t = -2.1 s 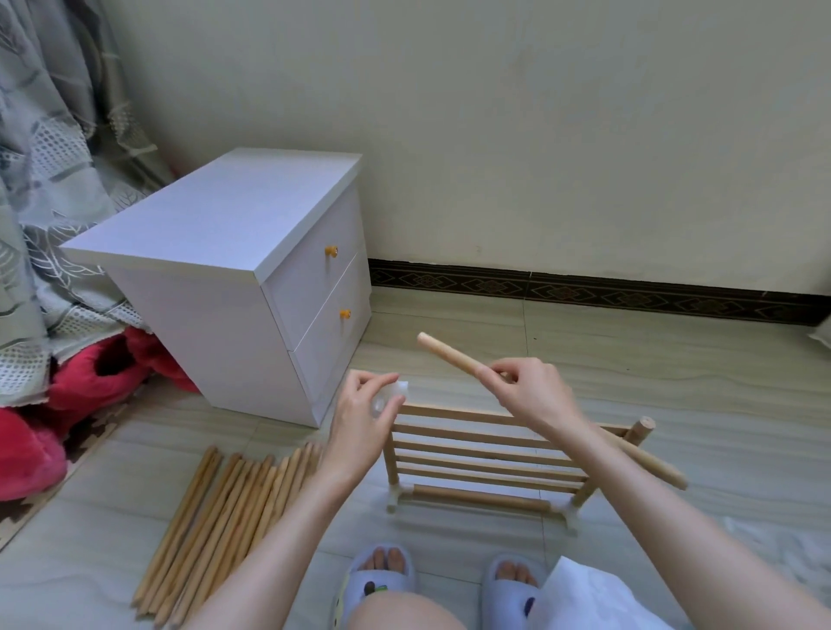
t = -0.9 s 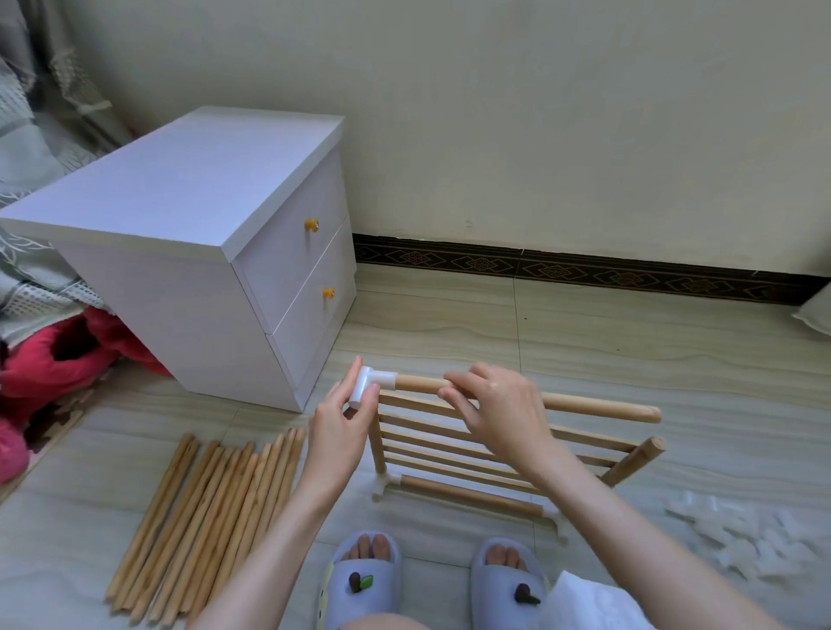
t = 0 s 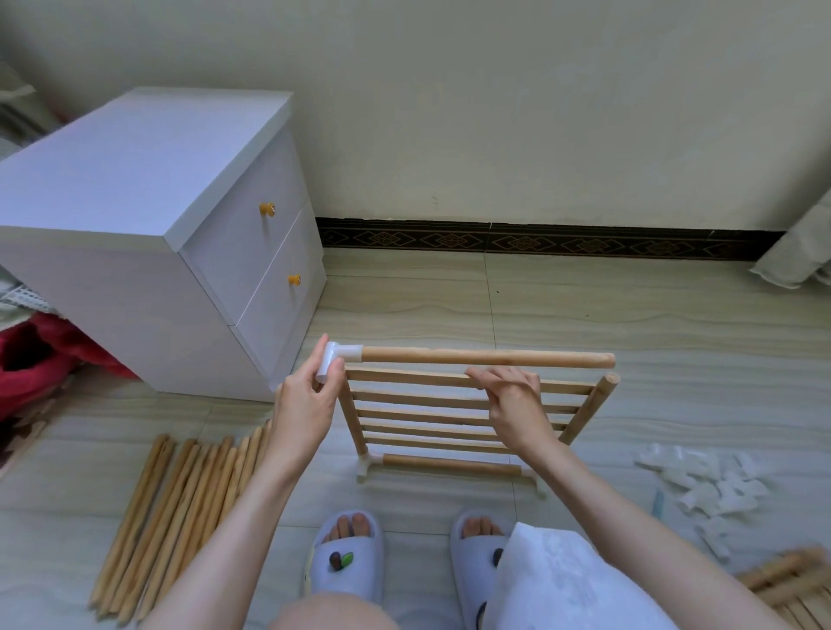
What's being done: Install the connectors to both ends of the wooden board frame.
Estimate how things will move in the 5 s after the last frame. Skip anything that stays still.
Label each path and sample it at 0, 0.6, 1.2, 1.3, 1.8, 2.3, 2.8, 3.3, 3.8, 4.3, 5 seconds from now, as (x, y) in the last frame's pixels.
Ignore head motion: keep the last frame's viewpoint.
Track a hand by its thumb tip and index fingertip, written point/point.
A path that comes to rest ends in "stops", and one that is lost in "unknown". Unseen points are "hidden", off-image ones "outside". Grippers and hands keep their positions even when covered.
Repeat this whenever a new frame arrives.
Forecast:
slatted wooden frame: (457, 416) (461, 412) (468, 441) (497, 443) (493, 416) (486, 423) (472, 433) (459, 425) stops
long wooden rod: (483, 357) (484, 345) (484, 382) (482, 381) (504, 345) (496, 359) (481, 367) (470, 355) (478, 364) (478, 371) (479, 375)
white plastic corner connector: (336, 356) (342, 347) (350, 389) (356, 387) (385, 374) (415, 362) (361, 367) (351, 356) (344, 366) (339, 374) (339, 377)
white plastic corner connector: hidden hidden hidden hidden hidden (695, 476) (661, 394) (665, 387) (690, 380) (668, 386) (671, 392)
left hand: (336, 353)/(320, 325) (339, 347)/(324, 318) (622, 405)/(604, 368) (629, 404)/(605, 372) (625, 364)/(616, 346) (631, 377)/(618, 358) (627, 383)/(615, 362) (584, 367)/(585, 354) (579, 369)/(584, 352) (556, 373)/(570, 352) (556, 376)/(574, 356)
right hand: (497, 384)/(466, 368) (499, 386)/(468, 357) (587, 502)/(555, 446) (614, 519)/(591, 476) (702, 525)/(714, 509) (694, 472)/(687, 460) (691, 391)/(668, 387) (696, 367)/(655, 371) (681, 353)/(675, 366) (662, 373)/(651, 368) (674, 393)/(677, 390)

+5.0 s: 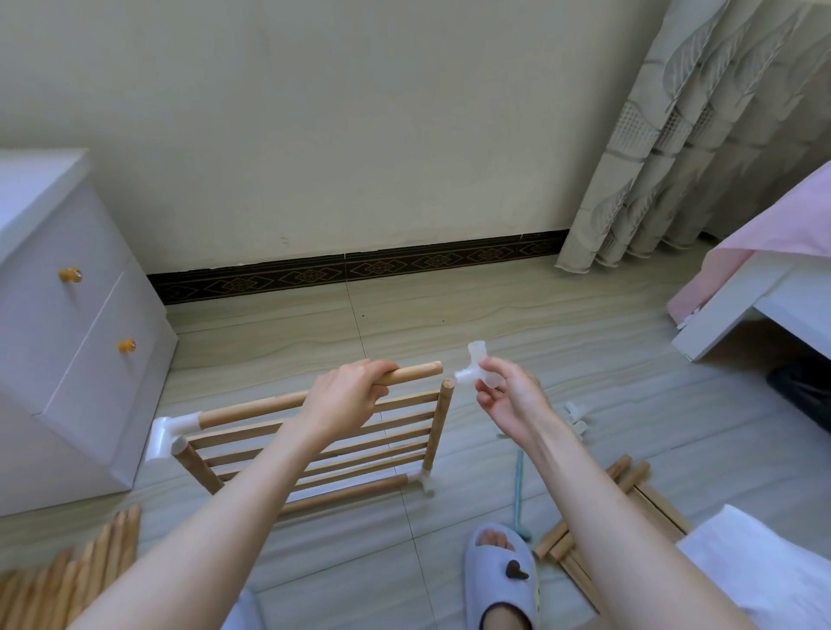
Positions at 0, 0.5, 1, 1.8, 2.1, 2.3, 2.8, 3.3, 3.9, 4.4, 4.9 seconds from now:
slatted wooden frame: (331, 449) (331, 449) (331, 449) (325, 452) (321, 437) (365, 432) (391, 465) (391, 477) (402, 471) (406, 479) (405, 480)
long wooden rod: (321, 394) (321, 393) (321, 395) (297, 386) (255, 377) (236, 408) (227, 510) (230, 523) (239, 539) (247, 524) (261, 523)
white plastic corner connector: (169, 433) (170, 431) (170, 431) (147, 432) (114, 465) (194, 500) (239, 563) (237, 567) (242, 561) (250, 554) (263, 546)
white plastic corner connector: (474, 366) (470, 367) (455, 366) (429, 355) (383, 313) (296, 314) (225, 450) (236, 468) (244, 476) (261, 471) (271, 477)
left hand: (387, 377)/(400, 357) (388, 374)/(400, 355) (387, 377)/(402, 360) (366, 368)/(382, 352) (324, 348)/(340, 327) (237, 325)/(282, 342) (205, 423)/(235, 444) (219, 436)/(237, 461) (220, 450)/(227, 477) (253, 444)/(259, 469) (299, 423)/(337, 437)
right hand: (474, 366)/(479, 364) (475, 366)/(480, 345) (456, 359)/(460, 345) (426, 402)/(426, 383) (397, 350)/(393, 340) (342, 336)/(339, 322) (266, 456)/(280, 438) (271, 474)/(282, 458) (278, 468)/(295, 462) (315, 456)/(339, 449) (360, 391)/(376, 428)

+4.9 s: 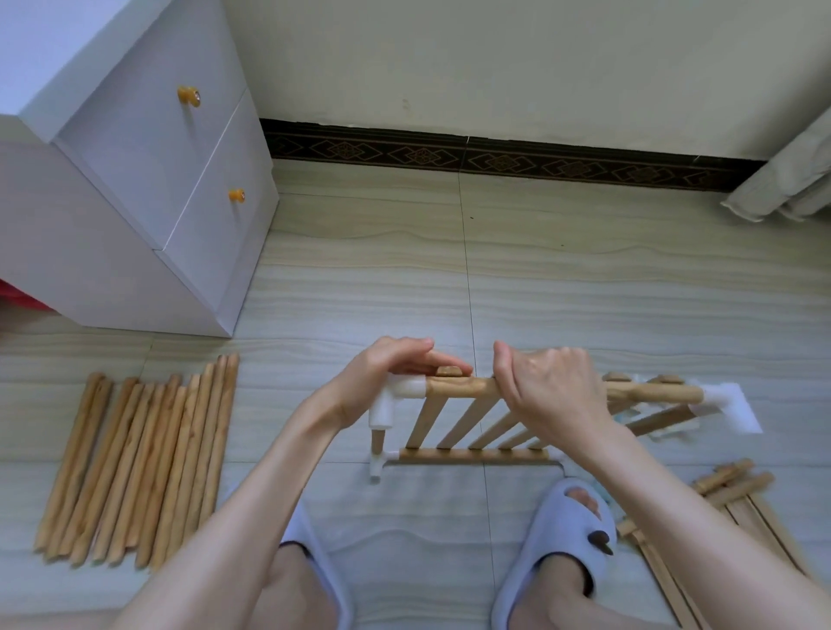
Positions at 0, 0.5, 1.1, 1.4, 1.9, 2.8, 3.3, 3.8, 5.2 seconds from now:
slatted wooden frame: (513, 422) (503, 422) (408, 343) (403, 339) (412, 392) (418, 419) (419, 415) (421, 405) (361, 406)
long wooden rod: (378, 439) (378, 454) (355, 418) (360, 417) (410, 349) (430, 381) (434, 378) (364, 342) (341, 342)
white plastic corner connector: (378, 464) (383, 508) (389, 542) (397, 533) (455, 503) (436, 545) (431, 541) (398, 460) (417, 460)
white plastic corner connector: (393, 394) (395, 384) (340, 286) (332, 284) (387, 211) (450, 238) (461, 237) (348, 218) (252, 237)
left hand: (434, 342)/(473, 370) (428, 318)/(457, 349) (305, 229)/(350, 247) (310, 229)/(348, 242) (419, 352)/(387, 334) (447, 474)/(442, 480) (449, 469)/(437, 472) (401, 434)/(407, 412) (414, 384)/(409, 408)
right hand: (512, 324)/(522, 373) (510, 336)/(497, 335) (354, 503)/(403, 411) (358, 482)/(387, 428) (409, 406)/(401, 439) (407, 506)/(380, 509) (406, 493)/(379, 504) (466, 493)/(445, 541) (425, 519)/(421, 508)

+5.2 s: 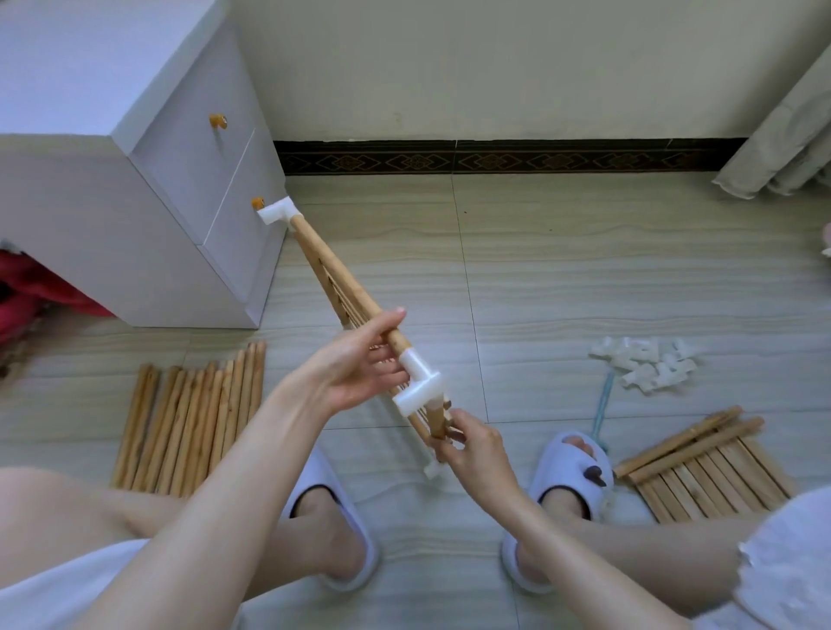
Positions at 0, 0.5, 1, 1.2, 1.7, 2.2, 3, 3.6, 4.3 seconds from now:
slatted wooden frame: (370, 344) (376, 346) (388, 338) (394, 340) (426, 370) (421, 371) (428, 328) (438, 341) (434, 337)
long wooden rod: (351, 286) (369, 305) (386, 300) (386, 306) (425, 363) (434, 366) (493, 321) (517, 336) (503, 303)
white plastic corner connector: (418, 386) (408, 434) (405, 436) (395, 446) (386, 529) (399, 531) (466, 431) (523, 408) (517, 404)
white plastic corner connector: (279, 212) (323, 206) (355, 198) (362, 199) (439, 239) (448, 238) (506, 225) (504, 266) (491, 257)
left hand: (409, 315)/(408, 337) (403, 350)/(409, 365) (421, 358)/(418, 364) (403, 322)/(410, 344) (437, 390)/(444, 400) (434, 362)/(446, 390) (502, 314)/(468, 331) (415, 390)/(409, 351) (403, 341)/(405, 304)
right hand: (430, 443)/(426, 432) (392, 400)/(378, 413) (392, 405)/(384, 417) (385, 417)/(379, 426) (432, 251)/(426, 295) (442, 247)/(437, 278) (495, 292)/(490, 296) (512, 318)/(508, 316) (457, 313)/(469, 287)

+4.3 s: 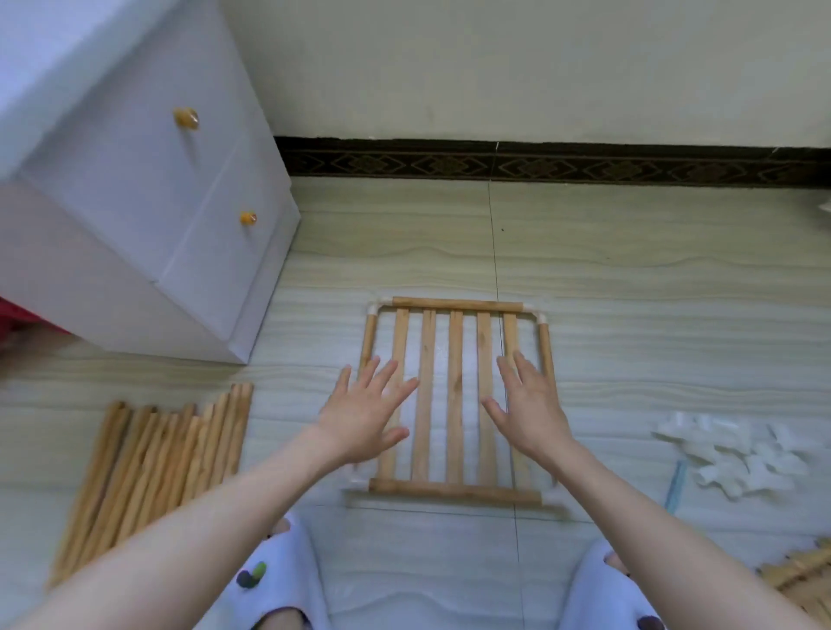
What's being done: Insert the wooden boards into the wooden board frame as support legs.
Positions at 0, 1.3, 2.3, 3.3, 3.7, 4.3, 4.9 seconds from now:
bunch of wooden dowels: hidden (125, 489) (125, 489) (139, 496) (142, 504) (148, 477) (289, 463)
left hand: (410, 421)/(417, 367) (222, 521)/(219, 487) (173, 490)/(145, 459) (184, 486)/(135, 463) (178, 487)/(158, 483) (188, 464)/(191, 460) (322, 443)/(318, 448)
right hand: (484, 386)/(503, 347) (296, 534)/(295, 479) (284, 497)/(279, 456) (284, 500)/(279, 456) (284, 502)/(280, 457) (257, 456)/(261, 453) (412, 392)/(407, 406)

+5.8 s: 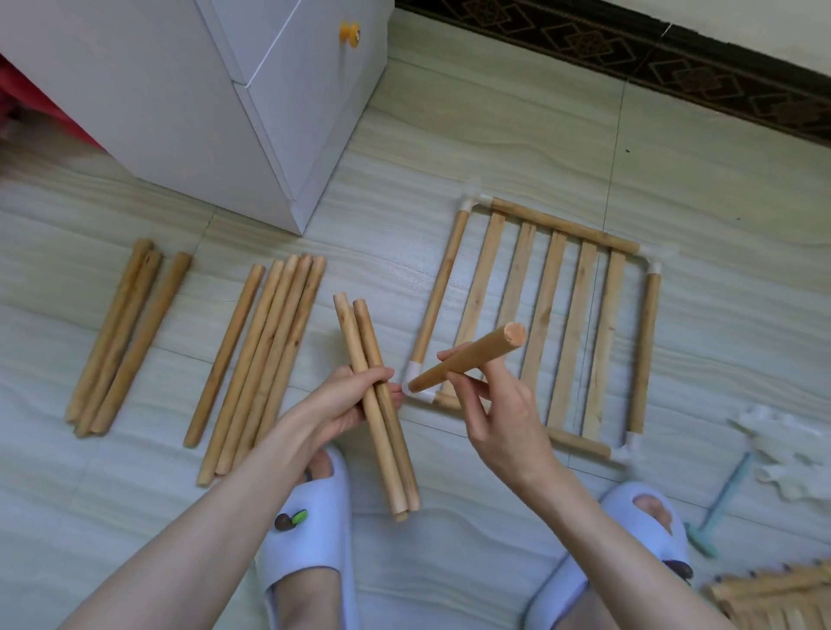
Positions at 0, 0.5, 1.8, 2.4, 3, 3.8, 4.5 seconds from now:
bunch of wooden dowels: (378, 405) (392, 401) (353, 372) (533, 328) (574, 295) (550, 292) (510, 312)
short wooden dowel: (465, 360) (475, 352) (457, 314) (457, 314) (457, 314) (457, 314) (477, 324)
short wooden dowel: hidden hidden (521, 477) outside outside outside outside
left hand: (394, 374)/(392, 382) (410, 372)/(414, 383) (392, 337)/(407, 325) (558, 320)/(576, 304) (586, 295)/(612, 282) (568, 297)/(581, 284) (534, 306)/(547, 280)
right hand: (453, 370)/(445, 359) (465, 367)/(456, 357) (450, 428)/(457, 423) (753, 379)/(758, 379) (821, 395)/(824, 390) (790, 375)/(795, 376) (512, 348)/(517, 339)

